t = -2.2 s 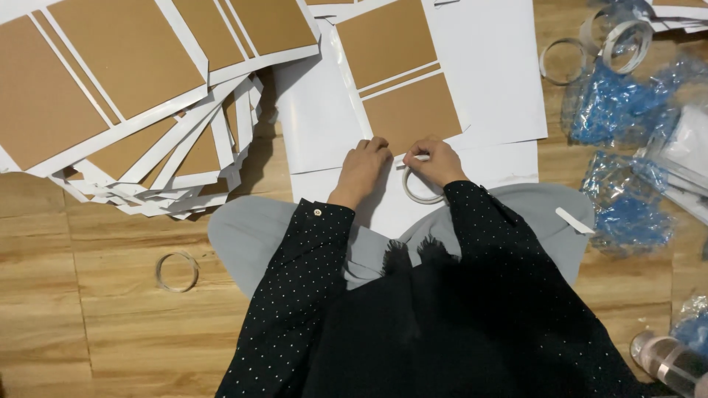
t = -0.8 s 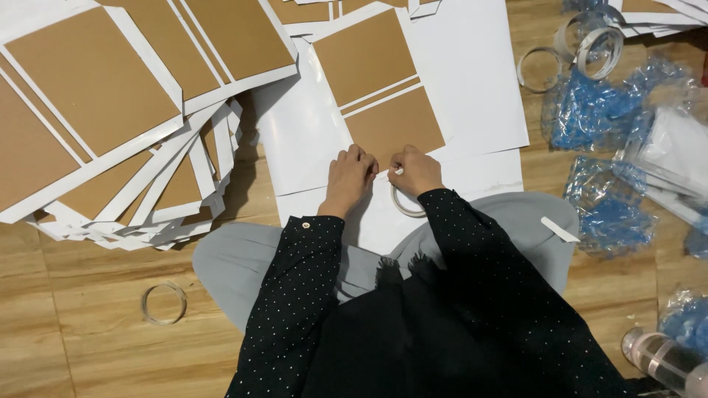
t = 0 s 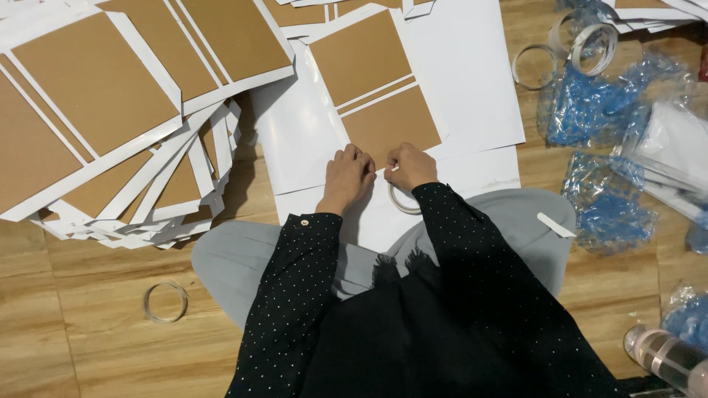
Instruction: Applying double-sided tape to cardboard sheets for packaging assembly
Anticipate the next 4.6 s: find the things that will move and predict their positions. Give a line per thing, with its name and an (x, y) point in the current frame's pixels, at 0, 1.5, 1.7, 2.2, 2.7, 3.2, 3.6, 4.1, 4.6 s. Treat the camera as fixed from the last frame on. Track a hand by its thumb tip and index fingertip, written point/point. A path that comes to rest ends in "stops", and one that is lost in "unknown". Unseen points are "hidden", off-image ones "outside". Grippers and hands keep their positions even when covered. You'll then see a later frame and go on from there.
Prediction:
brown and white cardboard sheet: (376, 95) (379, 94) (380, 93) (379, 95) (373, 96) (373, 96) (371, 98) (367, 97) (334, 33)
white double-sided tape roll: (406, 192) (467, 170) (467, 169) (461, 173) (453, 179) (503, 133) (445, 199) stops
left hand: (372, 175)/(368, 173) (369, 174)/(371, 156) (367, 173)/(371, 156) (369, 174)/(375, 158) (412, 180)/(425, 160) (408, 179)/(423, 162) (401, 180)/(405, 160) (338, 137)/(316, 133) (288, 48)/(283, 46)
right hand: (387, 172)/(391, 169) (446, 151)/(450, 148) (448, 149)/(449, 148) (449, 151)/(448, 151) (435, 158)/(436, 155) (454, 116)/(454, 104) (406, 149)/(438, 131) (398, 166)/(427, 138) (424, 156)/(439, 132)

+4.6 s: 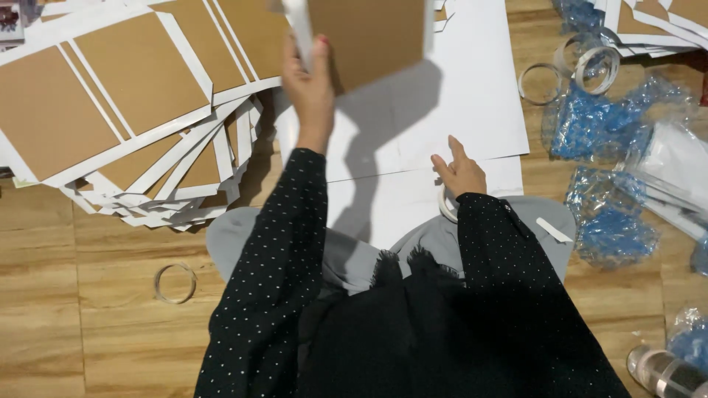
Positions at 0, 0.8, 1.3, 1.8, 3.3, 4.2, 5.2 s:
brown and white cardboard sheet: (360, 33) (216, 39) hidden hidden (89, 96) stops
white double-sided tape roll: (452, 203) (444, 202) (442, 201) (443, 203) (455, 159) (458, 164) (439, 182)
brown and white cardboard sheet: hidden outside outside outside outside (415, 8) (400, 109)
left hand: (318, 42)/(314, 42) (254, 48)/(264, 57) unknown
right hand: (435, 157)/(450, 137) (420, 162)/(431, 141) (418, 163)/(429, 142) (417, 164)/(430, 144) (448, 116)/(451, 107) (448, 126)/(452, 119) (443, 157)/(438, 153)

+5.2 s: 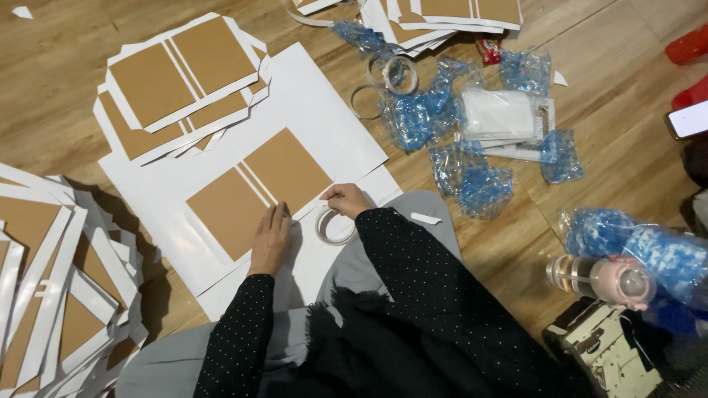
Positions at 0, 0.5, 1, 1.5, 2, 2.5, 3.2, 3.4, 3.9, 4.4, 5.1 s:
white double-sided tape roll: (335, 224) (318, 236) (283, 267) (280, 269) (282, 268) (282, 269) (281, 257) (316, 220) (360, 194) (367, 199) (365, 201)
left hand: (285, 225)/(284, 222) (249, 244)/(247, 239) (245, 258)/(243, 254) (247, 258)/(244, 253) (247, 258)/(244, 253) (246, 258)/(243, 253) stops
right hand: (326, 204)/(322, 201) (294, 222)/(297, 219) (253, 252)/(258, 252) (254, 253)/(257, 252) (257, 249)/(260, 248) (258, 249)/(259, 248) (258, 252)/(263, 241) (288, 220)/(296, 212) (334, 191)/(340, 183) (344, 185)/(349, 181) (347, 183)/(348, 185)

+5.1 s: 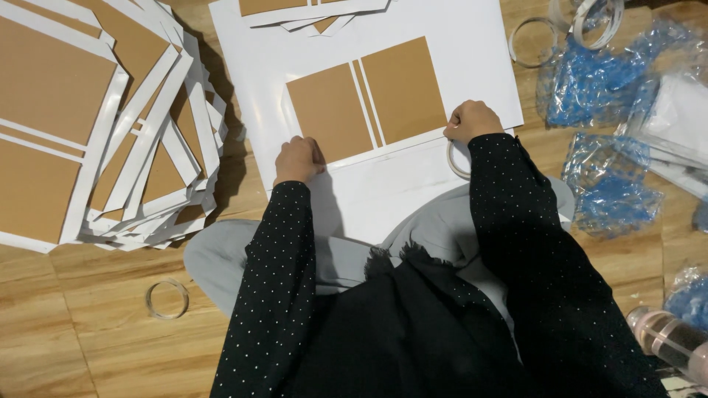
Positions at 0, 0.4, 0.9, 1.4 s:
left hand: (321, 171)/(313, 157) (338, 156)/(335, 134) (368, 197)/(345, 167) (419, 163)/(427, 135)

